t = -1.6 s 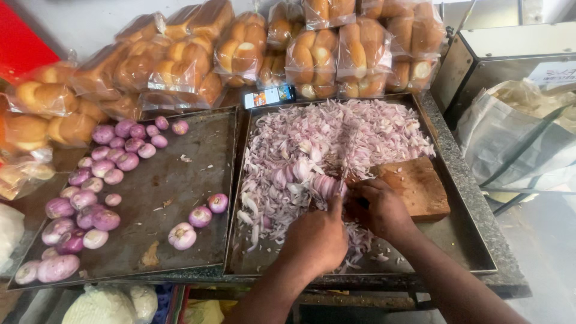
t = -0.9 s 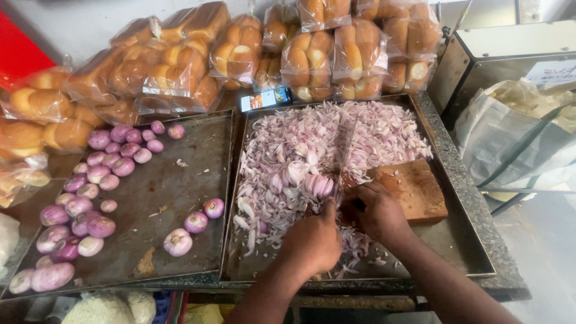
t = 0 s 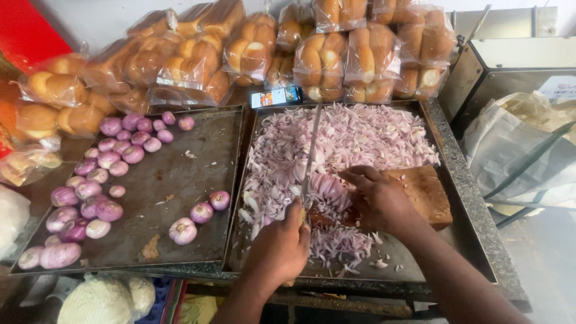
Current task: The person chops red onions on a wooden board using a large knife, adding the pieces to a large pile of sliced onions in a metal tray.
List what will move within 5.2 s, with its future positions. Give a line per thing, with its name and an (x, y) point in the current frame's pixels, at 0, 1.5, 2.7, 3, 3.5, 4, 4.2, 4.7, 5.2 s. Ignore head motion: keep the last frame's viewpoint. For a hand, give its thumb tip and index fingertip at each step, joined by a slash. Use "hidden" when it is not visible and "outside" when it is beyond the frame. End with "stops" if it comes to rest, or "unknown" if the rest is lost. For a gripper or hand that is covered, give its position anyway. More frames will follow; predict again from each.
large knife with wooden handle: (310, 167) (355, 168) (331, 153) (335, 156) (344, 164) (341, 154) (296, 152) (256, 162) (270, 160)
partly sliced red onion: (333, 189) (336, 182) (301, 167) (304, 166) (328, 168) (328, 168) (328, 168) hidden hidden
left hand: (307, 227)/(296, 197) (349, 236)/(341, 200) (321, 220)/(317, 188) (320, 221)/(318, 185) (334, 226)/(332, 190) (329, 226)/(319, 195) (295, 222)/(282, 197) (273, 226)/(260, 210) (279, 228)/(267, 212)
right hand: (351, 192)/(343, 169) (362, 212)/(362, 200) (343, 206)/(334, 196) (349, 206)/(347, 195) (377, 217)/(369, 202) (361, 217)/(363, 197) (335, 235)/(339, 205) (311, 216)/(294, 189) (311, 130)/(303, 111)

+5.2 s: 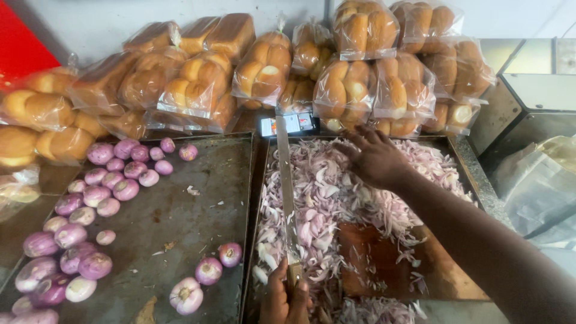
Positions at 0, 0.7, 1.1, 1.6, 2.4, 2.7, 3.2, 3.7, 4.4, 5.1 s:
large knife with wooden handle: (288, 198) (281, 202) (265, 197) (269, 198) (282, 201) (281, 197) (284, 197) (281, 201) (269, 201) (102, 239)
left hand: (300, 282)/(285, 260) (297, 279)/(281, 261) (291, 278)/(273, 258) (294, 278)/(277, 257) (298, 284)/(281, 259) (299, 283)/(282, 261) (298, 279)/(283, 259) (298, 282)/(282, 261) (292, 285)/(275, 262) (184, 297)/(151, 291)
right hand: (340, 169)/(329, 145) (317, 185)/(314, 158) (307, 222)/(296, 199) (322, 178)/(314, 162) (390, 225)/(371, 197) (416, 294)/(411, 284) (368, 197)/(366, 183) (403, 174)/(395, 167) (322, 253)/(316, 238) (256, 279)/(245, 264)

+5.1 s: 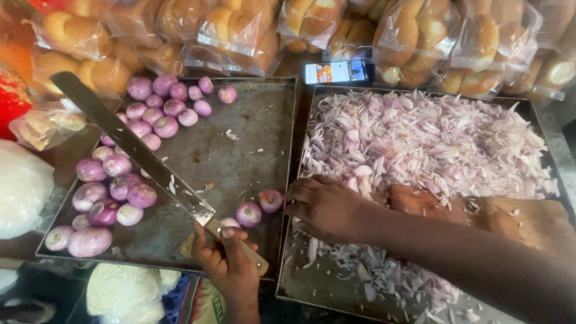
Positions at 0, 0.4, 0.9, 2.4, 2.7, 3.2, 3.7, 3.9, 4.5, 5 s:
large knife with wooden handle: (155, 169) (145, 169) (194, 143) (422, 196) (420, 205) (434, 183) (437, 186) (426, 202) (431, 195) (446, 182)
peeled red onion: (248, 214) (240, 206) (404, 229) (427, 216) (427, 214) (430, 214) (432, 215) (430, 215) (430, 219) (426, 220)
left hand: (230, 234)/(199, 224) (227, 238)/(196, 227) (244, 240)/(218, 220) (391, 283)/(388, 244) (401, 294)/(393, 249) (415, 268)/(404, 230) (413, 275)/(404, 234) (402, 293)/(395, 249) (414, 288)/(401, 242) (426, 272)/(412, 227)
right hand: (301, 227)/(290, 211) (249, 212)/(236, 195) (418, 240)/(407, 219) (445, 230)/(443, 206) (441, 229)/(448, 219) (444, 227)/(447, 213) stops

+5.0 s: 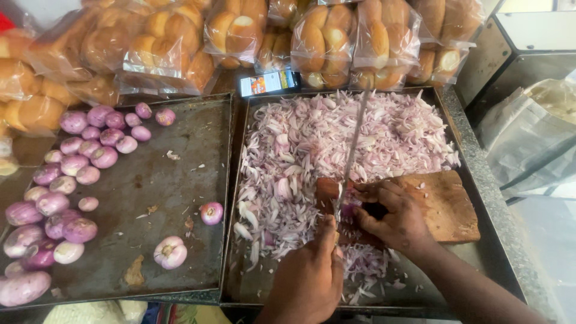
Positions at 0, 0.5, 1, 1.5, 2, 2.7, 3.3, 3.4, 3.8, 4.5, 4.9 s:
large knife with wooden handle: (347, 171) (348, 180) (346, 184) (351, 178) (349, 185) (346, 198) (348, 180) (349, 188) (350, 180) stops
left hand: (340, 254)/(327, 215) (344, 265)/(330, 225) (341, 273)/(330, 230) (346, 258)/(335, 219) (337, 279)/(327, 237) (340, 280)/(328, 235) (345, 265)/(333, 223) (340, 278)/(329, 236) (342, 269)/(332, 231) (347, 264)/(335, 226) (347, 265)/(334, 228)

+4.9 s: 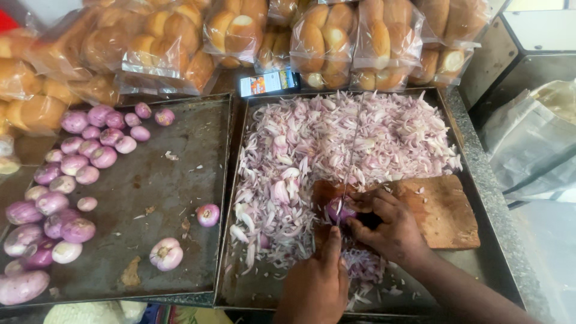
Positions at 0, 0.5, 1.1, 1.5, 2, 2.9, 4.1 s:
large knife with wooden handle: (347, 182) (345, 181) (346, 191) (346, 202) (354, 181) stops
left hand: (343, 269)/(331, 230) (337, 280)/(325, 234) (338, 282)/(326, 238) (337, 288)/(327, 243) (342, 274)/(332, 231) stops

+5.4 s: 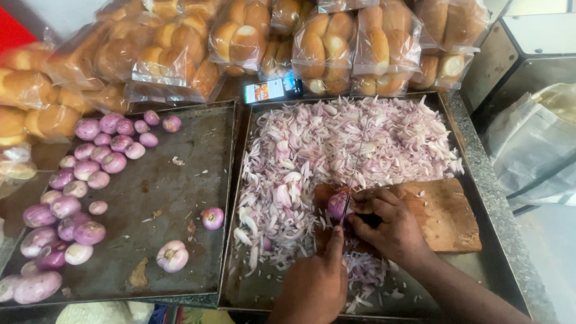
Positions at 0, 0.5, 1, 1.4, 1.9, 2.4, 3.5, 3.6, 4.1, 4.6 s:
large knife with wooden handle: (349, 189) (352, 186) (344, 211) (351, 194) (352, 192) (354, 183) (319, 189) (322, 188) (335, 183) (340, 186)
left hand: (343, 266)/(334, 226) (337, 274)/(327, 235) (338, 296)/(325, 247) (342, 273)/(335, 233) (341, 275)/(331, 242) (346, 265)/(339, 225) (316, 277)/(304, 244) (321, 279)/(309, 243) (326, 272)/(317, 234) (330, 269)/(321, 231)
right hand: (353, 221)/(360, 209) (355, 220)/(360, 209) (353, 223)/(358, 210) (355, 220)/(361, 210) (357, 221)/(359, 205) (355, 221)/(359, 212) (349, 223)/(334, 197) (364, 216)/(352, 193) (358, 224)/(354, 196) (352, 217)/(347, 194)

